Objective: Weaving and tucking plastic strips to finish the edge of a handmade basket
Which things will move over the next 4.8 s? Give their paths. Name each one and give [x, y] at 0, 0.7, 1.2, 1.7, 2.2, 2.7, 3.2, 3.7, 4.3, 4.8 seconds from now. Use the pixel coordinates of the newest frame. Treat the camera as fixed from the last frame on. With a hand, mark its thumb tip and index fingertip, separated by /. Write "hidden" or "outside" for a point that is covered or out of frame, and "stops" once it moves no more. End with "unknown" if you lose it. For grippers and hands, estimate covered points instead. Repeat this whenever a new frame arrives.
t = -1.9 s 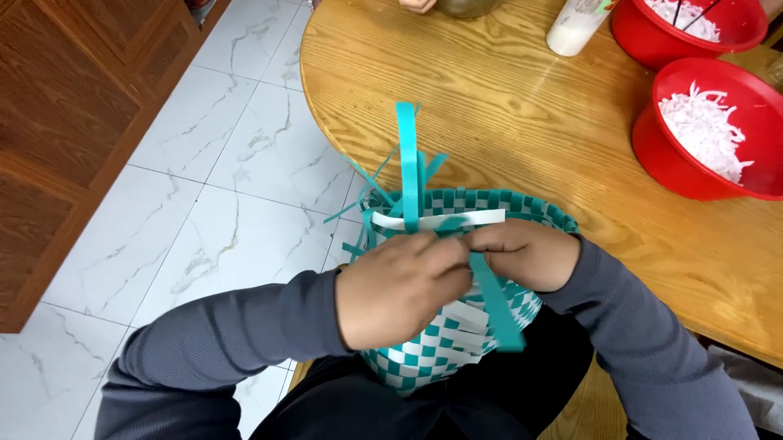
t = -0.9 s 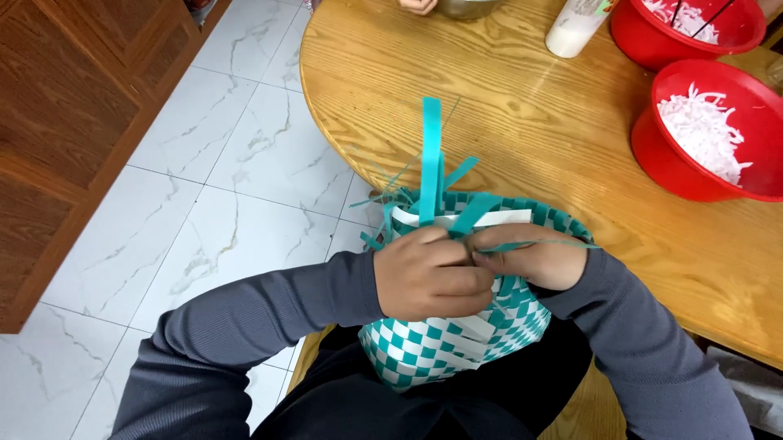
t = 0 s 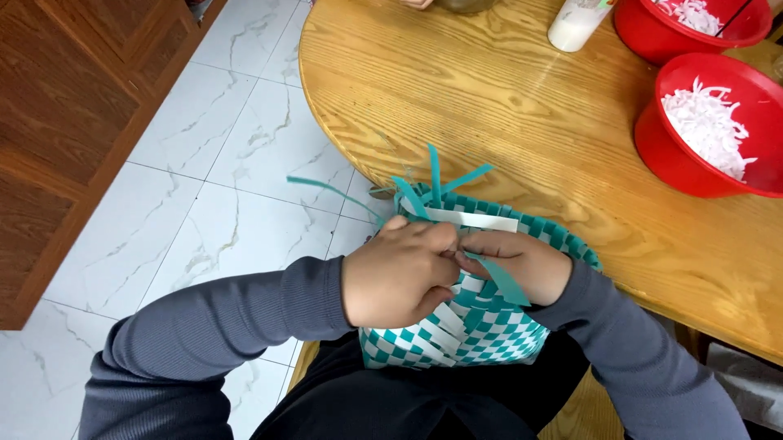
teal and white woven plastic basket: [467, 286] [455, 283] stops
left hand: [451, 290]/[441, 290] [439, 284]/[438, 278] [454, 278]/[444, 268] [412, 265]/[410, 247] [425, 263]/[420, 264] [434, 277]/[423, 274] [420, 287]/[414, 285] [416, 302]/[420, 306] [433, 300]/[430, 294] [427, 278]/[412, 281]
right hand: [458, 254]/[440, 251] [463, 254]/[440, 247] [461, 250]/[449, 263] [443, 277]/[452, 268] [442, 280]/[450, 261] [447, 270]/[464, 275] [451, 276]/[485, 286] [450, 277]/[484, 288] [456, 298]/[455, 295] [466, 288]/[478, 298]

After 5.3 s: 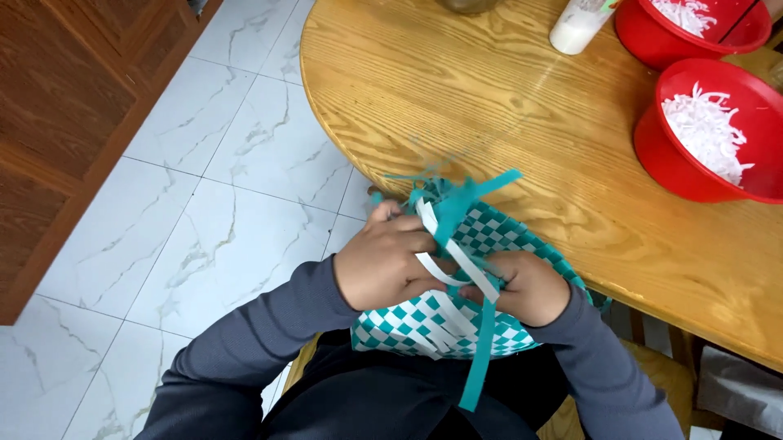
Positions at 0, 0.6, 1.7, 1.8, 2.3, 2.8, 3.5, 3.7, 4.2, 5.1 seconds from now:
teal and white woven plastic basket: [458, 284] [458, 280] [453, 245] [448, 248] [446, 249] [432, 249] [439, 247] [437, 247] [439, 246] [447, 250]
left hand: [449, 283]/[431, 281] [435, 265]/[418, 260] [477, 294]/[452, 292] [473, 294]/[466, 268] [472, 285]/[445, 274] [445, 295]/[440, 277] [471, 290]/[444, 276] [462, 283]/[439, 281] [452, 290]/[457, 276] [475, 301]/[473, 300]
right hand: [463, 286]/[481, 296] [467, 271]/[470, 267] [502, 273]/[491, 265] [489, 288]/[490, 263] [480, 308]/[482, 272] [469, 308]/[462, 276] [463, 301]/[465, 275] [467, 300]/[469, 270] [461, 307]/[459, 291] [492, 298]/[492, 279]

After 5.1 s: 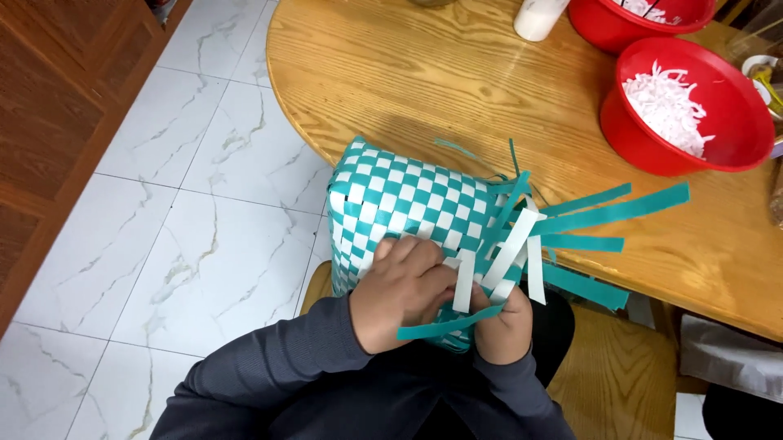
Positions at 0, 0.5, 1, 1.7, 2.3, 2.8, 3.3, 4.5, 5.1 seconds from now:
left hand: [452, 285]/[450, 284] [455, 297]/[460, 286] [452, 276]/[452, 294] [459, 276]/[460, 288] [456, 283]/[454, 286] [460, 285]/[466, 285] [464, 280]/[461, 295] [450, 289]/[443, 278] [503, 224]/[487, 198]
right hand: [471, 282]/[469, 264] [474, 281]/[472, 262] [462, 284]/[464, 255] [476, 281]/[471, 259] [473, 280]/[472, 259] [482, 279]/[483, 257] [484, 279]/[478, 257] [481, 278]/[488, 244] [493, 204]/[485, 193]

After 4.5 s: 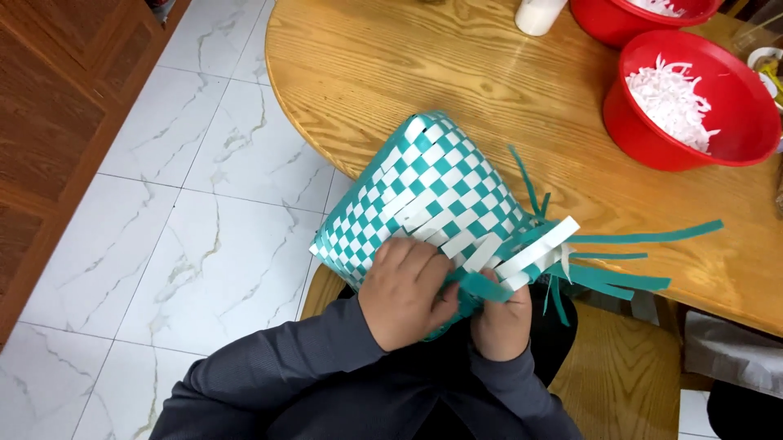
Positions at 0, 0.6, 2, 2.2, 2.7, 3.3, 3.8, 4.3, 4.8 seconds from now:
teal and white woven plastic basket: [426, 220] [431, 245] [425, 250] [429, 250] [424, 247] [428, 246] [434, 248] [439, 248] [428, 248]
left hand: [455, 282]/[447, 271] [507, 215]/[491, 190] [456, 232]/[455, 229] [472, 231]/[478, 209] [465, 221]/[472, 227] [463, 228]/[474, 226] [471, 229]/[477, 228] [466, 206]/[478, 209] [459, 222]/[460, 222]
right hand: [486, 271]/[492, 237] [497, 196]/[489, 186] [461, 210]/[456, 214] [473, 208]/[464, 212] [473, 228]/[457, 222] [477, 220]/[460, 220] [465, 236]/[463, 219] [476, 252]/[466, 221] [476, 252]/[470, 231]

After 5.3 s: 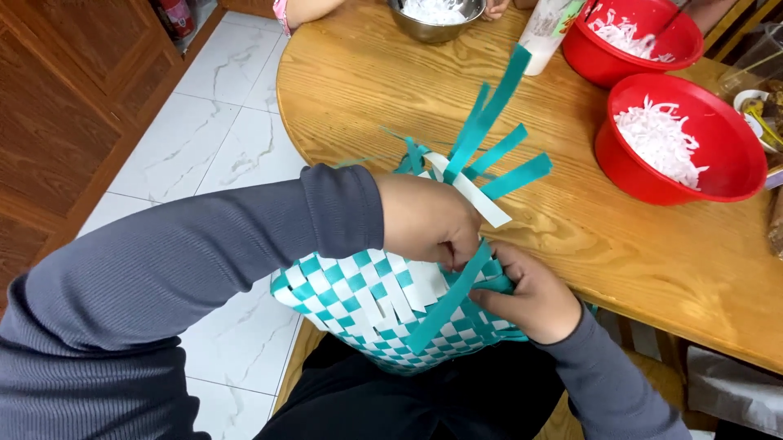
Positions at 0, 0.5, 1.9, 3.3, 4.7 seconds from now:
teal and white woven plastic basket: [410, 276] [411, 276] [404, 275] [421, 305] [428, 311]
left hand: [453, 262]/[456, 271] [451, 263]/[473, 261] [447, 251]/[454, 250] [456, 274]/[443, 278] [457, 287]/[435, 288]
right hand: [470, 290]/[460, 269] [471, 291]/[466, 276] [459, 298]/[460, 275] [490, 322]/[500, 326] [610, 348]/[608, 335]

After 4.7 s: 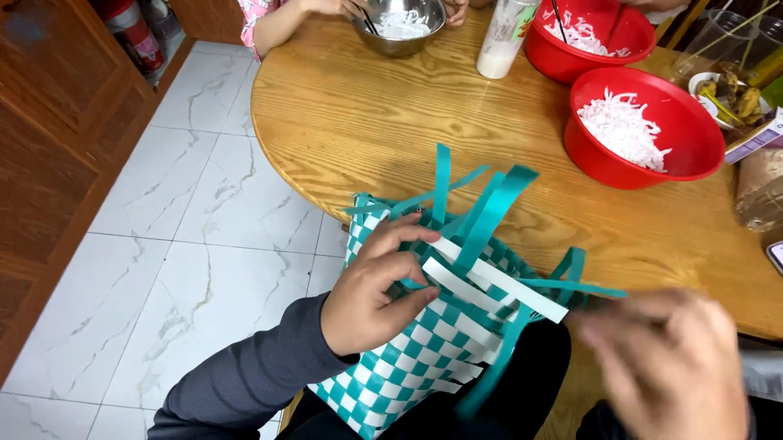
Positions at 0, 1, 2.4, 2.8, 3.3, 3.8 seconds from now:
teal and white woven plastic basket: [414, 318] [411, 319] [436, 329] [436, 328] [427, 318] [416, 317]
left hand: [439, 290]/[417, 295] [432, 289]/[413, 296] [469, 318]/[452, 320] [460, 308]/[439, 310] [423, 279]/[413, 284] [411, 272]/[402, 271]
right hand: [588, 333]/[585, 321] [488, 304]/[477, 307] [484, 290]/[534, 304] [470, 296]/[511, 301] [589, 290]/[576, 277] [484, 288]/[485, 276]

